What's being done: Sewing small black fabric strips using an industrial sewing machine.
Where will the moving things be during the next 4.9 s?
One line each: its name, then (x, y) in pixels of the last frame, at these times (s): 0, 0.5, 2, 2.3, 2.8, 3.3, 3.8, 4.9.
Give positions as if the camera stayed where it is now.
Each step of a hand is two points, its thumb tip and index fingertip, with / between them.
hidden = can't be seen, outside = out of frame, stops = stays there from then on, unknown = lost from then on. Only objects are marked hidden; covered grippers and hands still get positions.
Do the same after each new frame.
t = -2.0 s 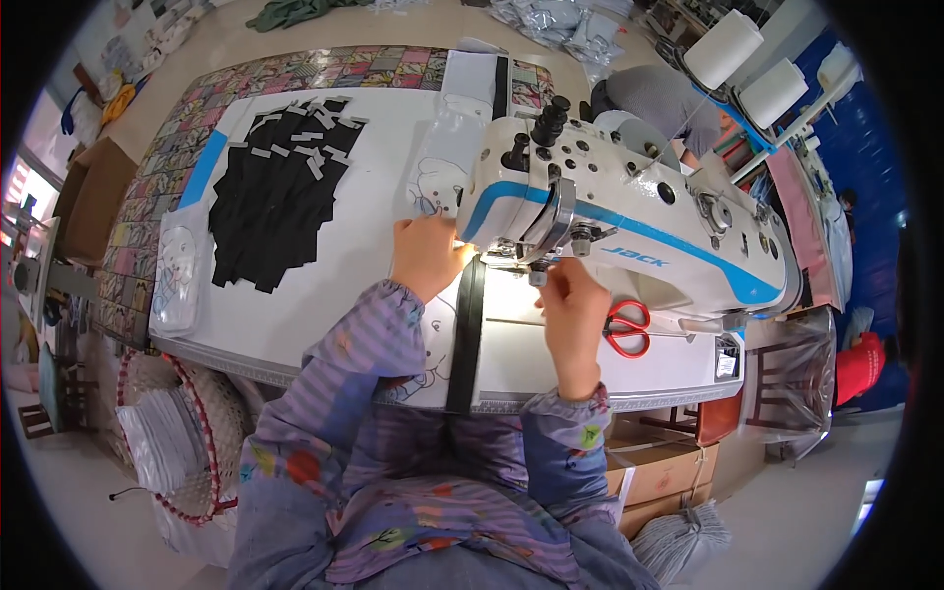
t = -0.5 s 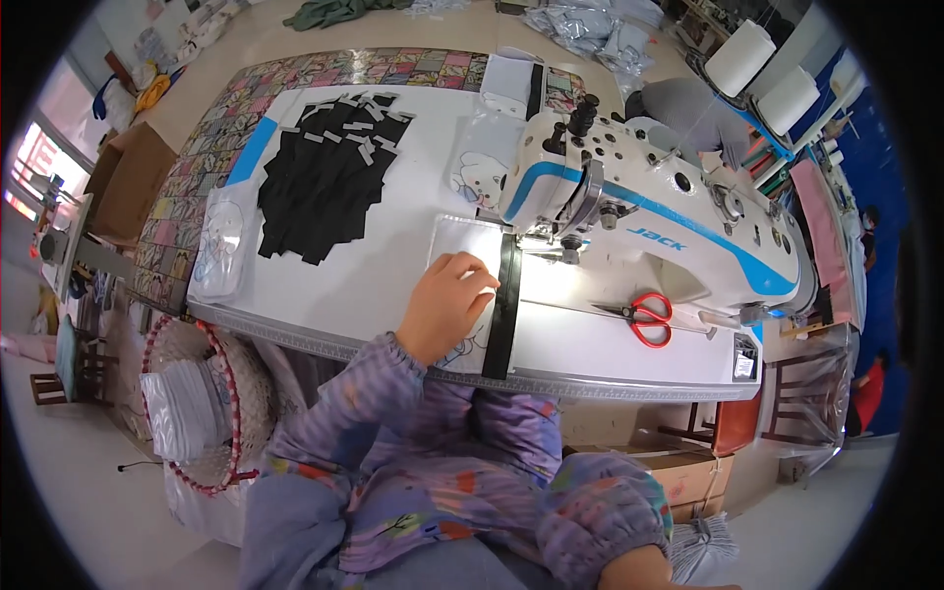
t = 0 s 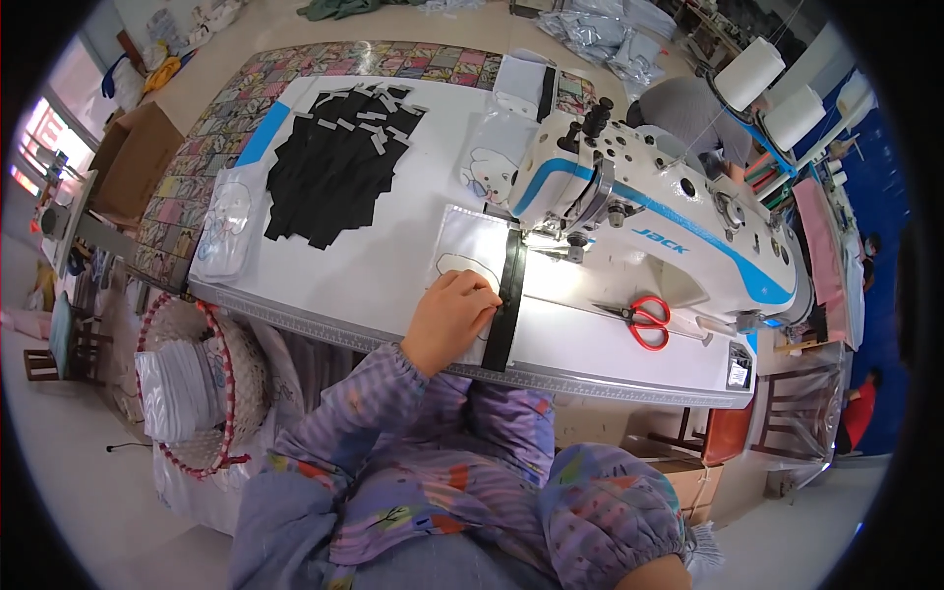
clear cartoon-printed plastic panel: (466, 265) (467, 267) (475, 237) (480, 223) (480, 198) (487, 181) stops
black fabric strip: (506, 299) (510, 291) (524, 268) (523, 253) (522, 241) (524, 195) (526, 147) (526, 147)
left hand: (491, 311)/(495, 304) (500, 327)/(518, 303) (500, 288)/(509, 274) (491, 285)/(512, 270) (485, 273)/(510, 263) (492, 246)/(504, 245) (445, 225)/(450, 217) (247, 249)/(238, 239)

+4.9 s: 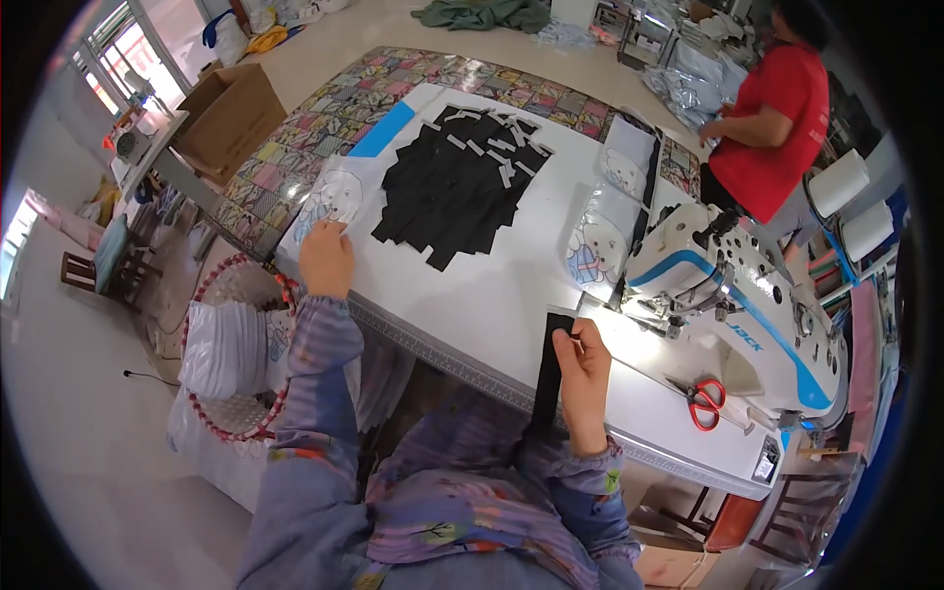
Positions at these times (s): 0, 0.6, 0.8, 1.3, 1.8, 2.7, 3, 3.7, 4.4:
clear cartoon-printed plastic panel: (327, 206) (552, 334) (556, 386) (558, 386) (559, 377) (561, 356) (562, 349) (579, 353) (581, 319)
black fabric strip: (550, 369) (587, 379) (591, 392) (605, 396) (596, 387) (597, 364) (595, 358) (621, 360) (625, 348)
left hand: (345, 238)/(337, 226) (532, 418)/(550, 401) (561, 335)/(567, 319) (593, 337)/(594, 327) (603, 316)/(597, 316) (603, 291)/(596, 292) (606, 288)/(601, 286) (591, 320)/(602, 308) (576, 360)/(594, 349)
right hand: (560, 330)/(559, 333) (579, 329)/(586, 344) (576, 350)/(590, 360) (588, 360)/(610, 354) (596, 346)/(616, 329) (650, 330)/(656, 332) (662, 328)/(665, 330) (580, 393)/(606, 372) (576, 392)/(584, 374)

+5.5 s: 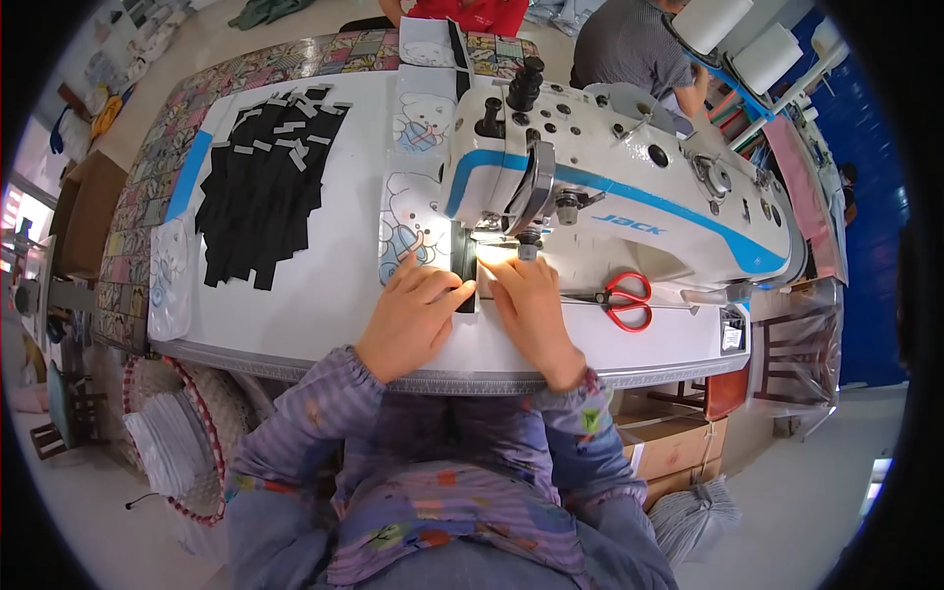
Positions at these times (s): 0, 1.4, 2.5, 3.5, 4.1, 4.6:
red-handled scissors: (617, 299) (617, 299) (617, 299) (617, 299) (584, 341) (524, 385)
clear cartoon-printed plastic panel: (415, 236) (423, 165) stops
black fabric strip: (465, 265) hidden (448, 154) hidden hidden hidden
clear cartoon-printed plastic panel: hidden hidden (170, 272) (367, 295) stops
black fabric strip: hidden hidden (407, 307) (477, 429) (507, 370) (493, 373)
left hand: (446, 313)/(471, 286) (446, 252)/(460, 247) (209, 282)/(198, 272) (470, 346)/(497, 326) (476, 323)/(496, 328) (478, 350)/(479, 364)
right hand: (493, 288)/(483, 268) (547, 253)/(549, 247) (405, 267)/(388, 272) (475, 349)/(468, 345) (575, 363)/(585, 312) (511, 419)/(524, 356)

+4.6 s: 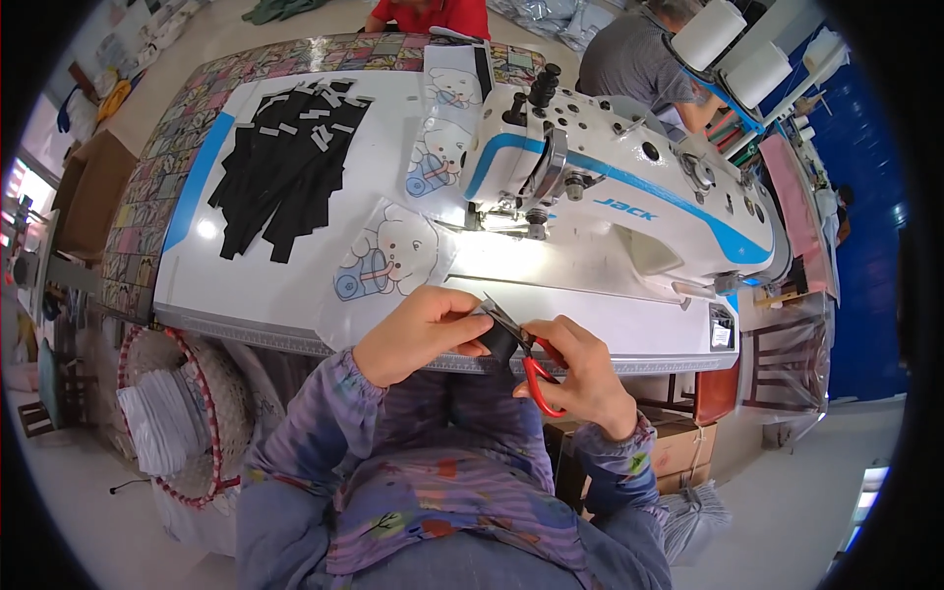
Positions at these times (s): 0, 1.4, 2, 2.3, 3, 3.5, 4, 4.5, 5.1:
red-handled scissors: (528, 358) (606, 291) stops
clear cartoon-printed plastic panel: (382, 268) (405, 285) (406, 318) (414, 328) (422, 326) (427, 310) (433, 298) (435, 293) (438, 287)
black fabric strip: (500, 345) (517, 283) (443, 335) (449, 334) (459, 329) (461, 316) (468, 302) (471, 301) (476, 290)
left hand: (487, 322)/(487, 337) (440, 246)/(436, 217) (444, 264)/(444, 254) (453, 255)/(447, 253) (464, 244)/(459, 248) (462, 225)/(457, 230) (466, 217)/(461, 221) (465, 221)/(458, 207) (457, 221)/(461, 200)
right hand: (514, 392)/(528, 331) (524, 290)/(519, 270) (457, 295)/(473, 304) (459, 297)/(481, 302) (476, 279)/(489, 271) (480, 265)/(479, 248) (530, 238)/(536, 234) (539, 232)/(547, 229) (468, 319)/(488, 282)

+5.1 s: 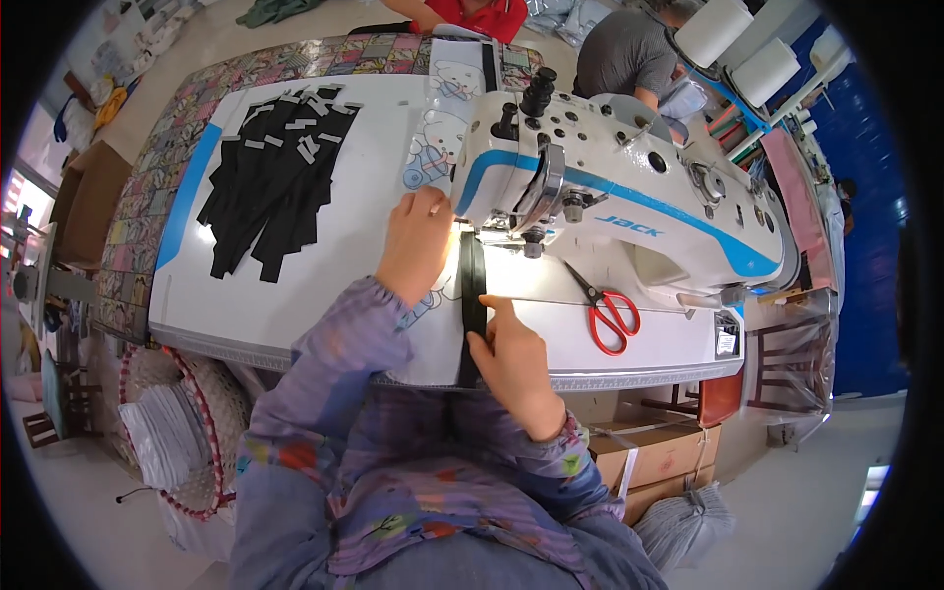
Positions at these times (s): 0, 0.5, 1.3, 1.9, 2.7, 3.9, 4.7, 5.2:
clear cartoon-printed plastic panel: (432, 304) (422, 297) (422, 257) (419, 251) (418, 208) (426, 162) stops
black fabric strip: (472, 305) (470, 271) (470, 257) (470, 278) (469, 254) hidden (469, 158) (469, 158)
left hand: (451, 232)/(455, 210) (455, 292)/(458, 280) (464, 261)/(453, 265) (453, 303)/(468, 284) (449, 284)/(464, 266) (449, 258)/(460, 250) (182, 454)/(187, 451) (239, 432)/(250, 435)
right hand: (464, 336)/(484, 298) (479, 313)/(475, 295) (466, 359)/(468, 330) (471, 342)/(472, 319) (489, 308)/(488, 279) (540, 256)/(543, 256) outside outside

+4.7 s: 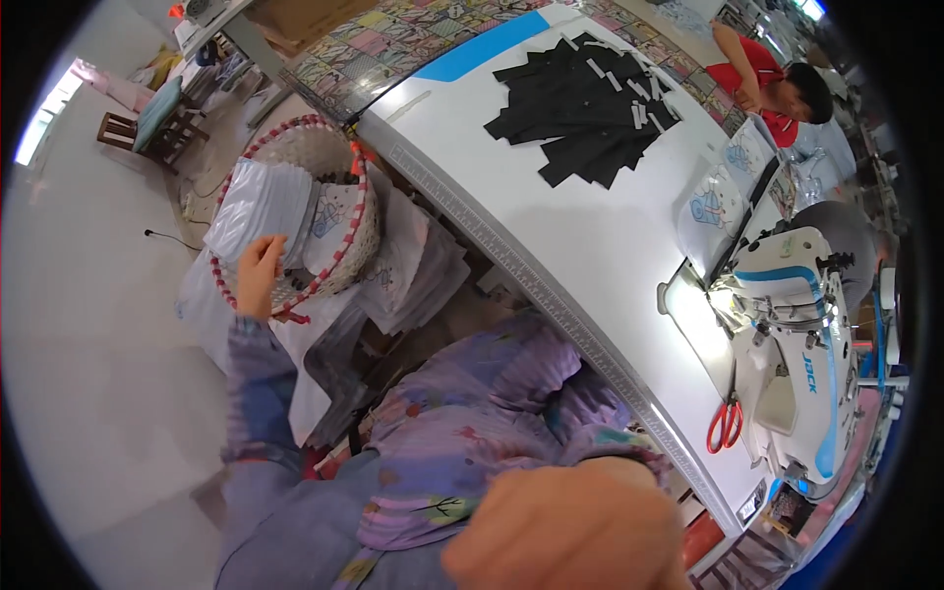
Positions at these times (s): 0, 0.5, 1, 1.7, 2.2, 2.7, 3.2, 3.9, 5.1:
stack of printed plastic panels: (268, 209) (268, 209) (268, 209) (278, 187) (424, 76) (433, 74) stops
black fabric strip: hidden hidden hidden hidden hidden hidden (541, 75) (631, 336) (656, 371)
clear cartoon-printed plastic panel: hidden hidden hidden hidden hidden hidden (441, 65) (441, 65) (631, 347)
left hand: (275, 244)/(282, 245) (328, 265)/(333, 275) (327, 277)/(330, 260) (242, 234)/(259, 229) (377, 116)/(376, 103) (475, 105)/(456, 85) (549, 104)/(542, 94) (473, 105)/(464, 77) (684, 319)/(686, 299)
right hand: outside outside outside outside outside (629, 414)/(645, 409) (624, 349)/(626, 338) (654, 288)/(655, 304) (663, 347)/(678, 354)

